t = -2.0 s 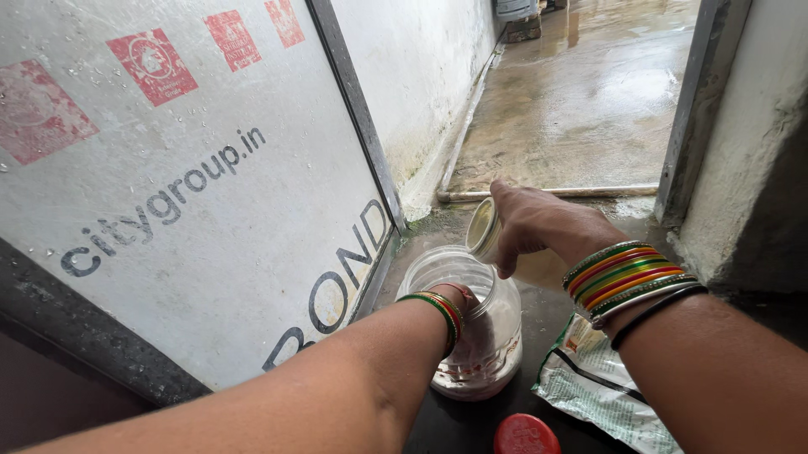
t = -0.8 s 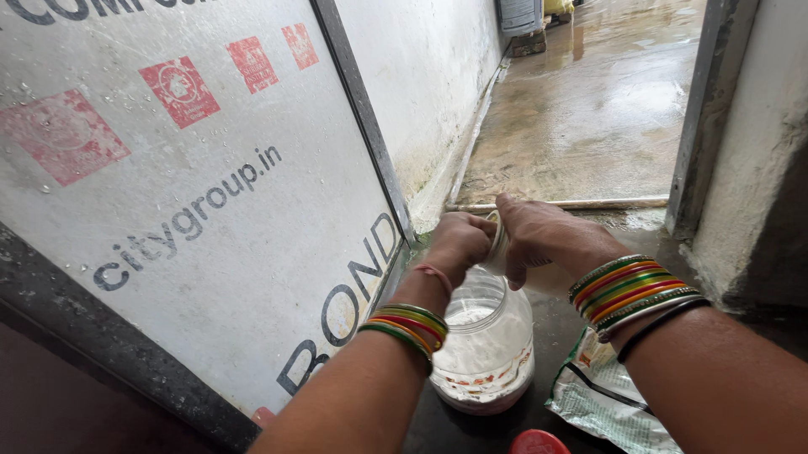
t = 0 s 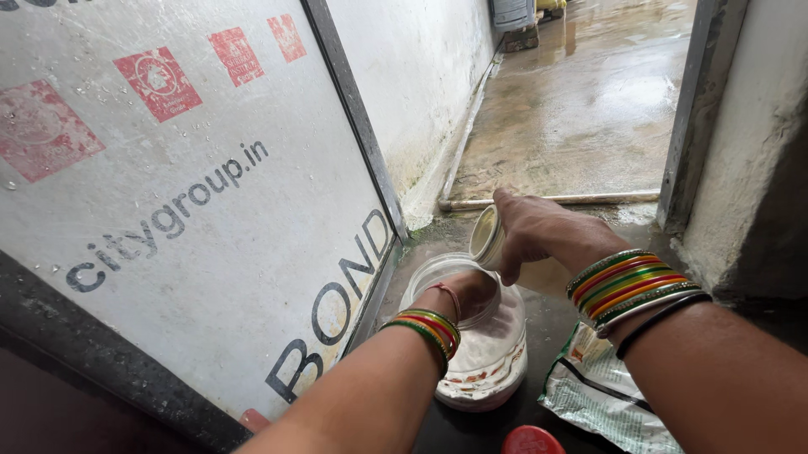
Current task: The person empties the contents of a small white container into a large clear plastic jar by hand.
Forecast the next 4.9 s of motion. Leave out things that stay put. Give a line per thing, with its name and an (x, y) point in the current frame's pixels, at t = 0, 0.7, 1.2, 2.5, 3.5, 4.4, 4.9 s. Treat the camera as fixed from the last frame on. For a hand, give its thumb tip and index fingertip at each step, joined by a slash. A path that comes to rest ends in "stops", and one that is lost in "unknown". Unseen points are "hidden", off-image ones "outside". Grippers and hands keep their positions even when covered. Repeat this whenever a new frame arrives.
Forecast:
left hand: (495, 299)/(493, 306) (483, 348)/(475, 340) (457, 260)/(462, 258) (480, 284)/(481, 285) (478, 310)/(471, 304) (464, 240)/(477, 228) (486, 313)/(469, 322)
right hand: (508, 282)/(505, 209) (506, 284)/(502, 209) (511, 282)/(504, 200) (511, 282)/(507, 202) (506, 282)/(501, 201) (507, 284)/(499, 213) (504, 280)/(497, 190)

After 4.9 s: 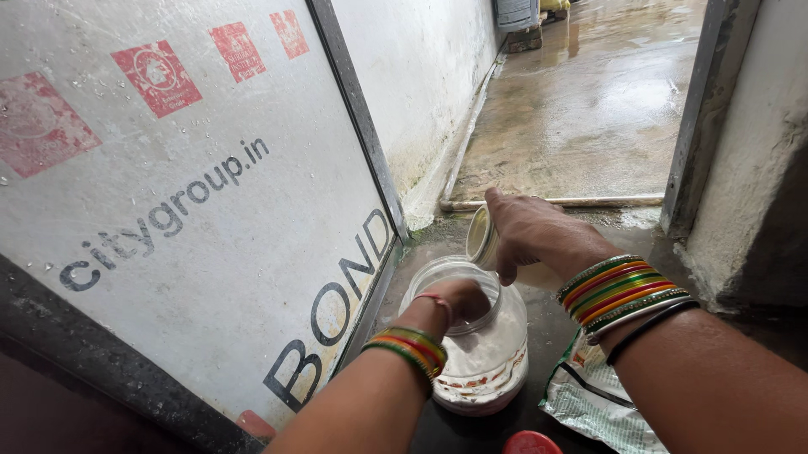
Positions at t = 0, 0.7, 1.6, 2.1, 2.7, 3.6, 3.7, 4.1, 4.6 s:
left hand: (485, 316)/(468, 325) (475, 367)/(466, 363) (477, 240)/(493, 230) (465, 277)/(468, 279) (480, 366)/(472, 362) (473, 230)/(479, 225) (481, 229)/(492, 225) (459, 259)/(459, 271) (468, 369)/(464, 368)
right hand: (505, 284)/(499, 193) (505, 288)/(503, 197) (511, 287)/(499, 205) (508, 286)/(502, 214) (507, 285)/(505, 201) (512, 287)/(506, 194) (512, 287)/(504, 203) (507, 285)/(506, 197) (508, 285)/(505, 195)

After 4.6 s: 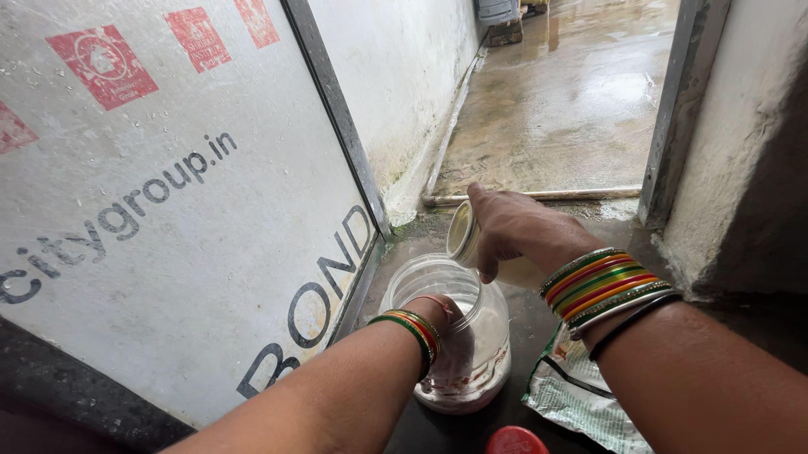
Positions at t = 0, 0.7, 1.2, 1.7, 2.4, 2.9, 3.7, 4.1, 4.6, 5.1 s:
small white plastic container: (505, 253) (504, 252) (511, 263) (513, 258) (516, 262) (523, 259) (526, 257) (524, 255) (522, 258) (517, 256)
left hand: (450, 366)/(445, 365) (452, 331)/(448, 322) (436, 253)/(444, 248) (441, 263)/(445, 263) (461, 381)/(455, 377) (461, 303)/(462, 299) (442, 286)/(448, 282) (470, 364)/(458, 362) (468, 368)/(464, 365) (433, 294)/(437, 284)
right hand: (486, 281)/(482, 188) (481, 284)/(476, 205) (504, 299)/(469, 232) (503, 292)/(467, 224) (507, 292)/(461, 212) (506, 294)/(468, 213) (508, 292)/(470, 208) (505, 290)/(465, 205) (508, 293)/(466, 212) (502, 290)/(469, 209)

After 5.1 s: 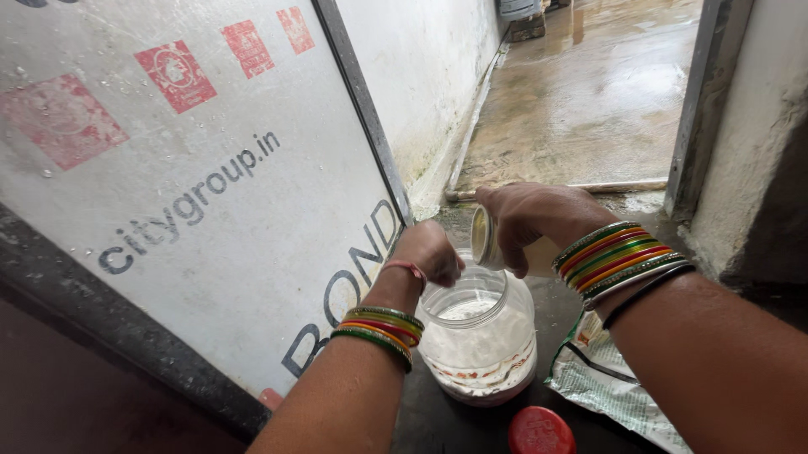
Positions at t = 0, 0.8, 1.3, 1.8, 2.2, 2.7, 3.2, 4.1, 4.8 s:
left hand: (456, 279)/(459, 271) (472, 320)/(485, 317) (486, 367)/(488, 363) (482, 338)/(475, 329) (475, 296)/(483, 288) (465, 252)/(472, 245) (477, 249)/(491, 243) (481, 363)/(479, 366) (486, 364)/(478, 367)

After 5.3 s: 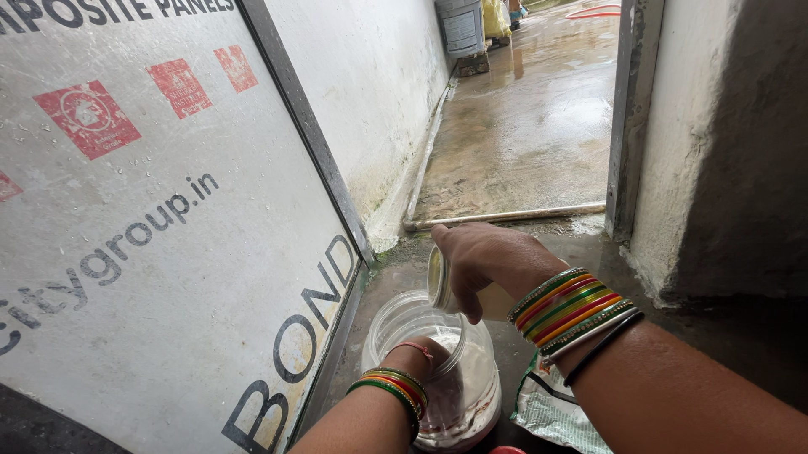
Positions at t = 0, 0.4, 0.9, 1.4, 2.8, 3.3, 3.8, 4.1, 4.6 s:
left hand: (448, 412)/(441, 410) (449, 411)/(441, 410) (450, 410)/(442, 410) (450, 410)/(442, 410) (424, 308)/(423, 310) (435, 284)/(444, 284) (425, 279)/(430, 275) (435, 351)/(434, 344) (449, 413)/(447, 410)

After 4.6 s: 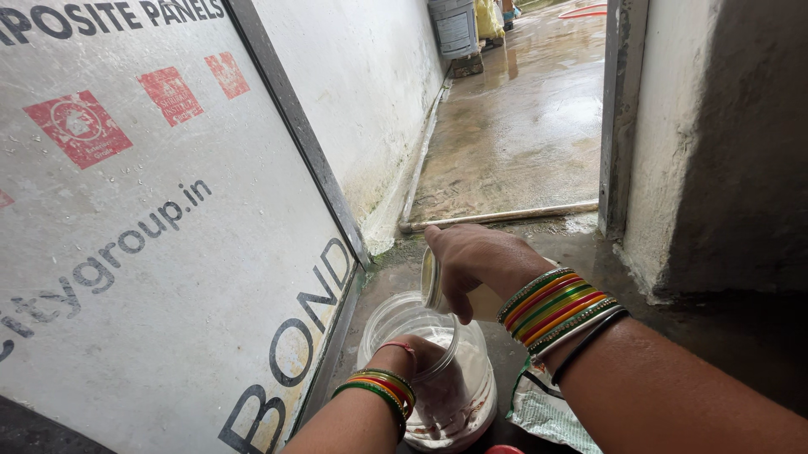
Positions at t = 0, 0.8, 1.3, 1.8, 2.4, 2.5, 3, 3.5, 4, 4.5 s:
left hand: (443, 410)/(441, 406) (442, 416)/(435, 409) (444, 380)/(436, 369) (410, 123)/(392, 160) (421, 232)/(420, 255) (417, 270)/(417, 288) (437, 363)/(433, 364) (432, 413)/(428, 414) (440, 420)/(440, 421) (440, 402)/(443, 403)

